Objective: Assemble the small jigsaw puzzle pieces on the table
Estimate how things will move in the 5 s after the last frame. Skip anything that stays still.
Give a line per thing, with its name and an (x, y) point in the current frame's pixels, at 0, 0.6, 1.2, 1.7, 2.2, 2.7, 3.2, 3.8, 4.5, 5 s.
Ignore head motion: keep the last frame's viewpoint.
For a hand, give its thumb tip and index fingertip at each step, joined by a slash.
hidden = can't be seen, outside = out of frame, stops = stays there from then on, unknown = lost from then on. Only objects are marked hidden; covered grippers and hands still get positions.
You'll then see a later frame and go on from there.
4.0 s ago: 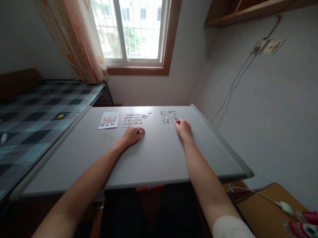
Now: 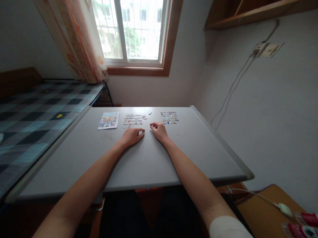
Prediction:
small bluish jigsaw piece: (151, 125) (150, 124) (145, 129) stops
right hand: (152, 126)/(150, 125) (151, 125)/(149, 124) (145, 128)/(146, 128) stops

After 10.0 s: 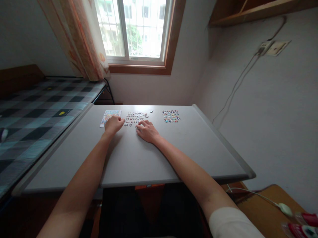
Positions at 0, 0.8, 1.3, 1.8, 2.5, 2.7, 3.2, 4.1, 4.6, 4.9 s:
small dark multicolored jigsaw piece: (147, 116) (147, 116) (147, 116) (147, 117) (150, 123) (150, 123) (149, 126) (146, 125) stops
left hand: (123, 120)/(121, 126) (124, 120)/(121, 125) (133, 122)/(129, 128) (142, 133)/(139, 137) (142, 132)/(138, 136) (143, 133)/(138, 136) (143, 133)/(139, 136) (146, 128)/(144, 127) (146, 129)/(142, 132) (146, 129)/(143, 132)
right hand: (137, 131)/(136, 128) (135, 133)/(134, 126) (146, 125)/(146, 122) (147, 124)/(146, 121) (151, 125)/(150, 124) (151, 126)/(149, 124) (149, 126)/(150, 126) (146, 125)/(148, 123) (145, 126)/(147, 126) (146, 126)/(147, 126)

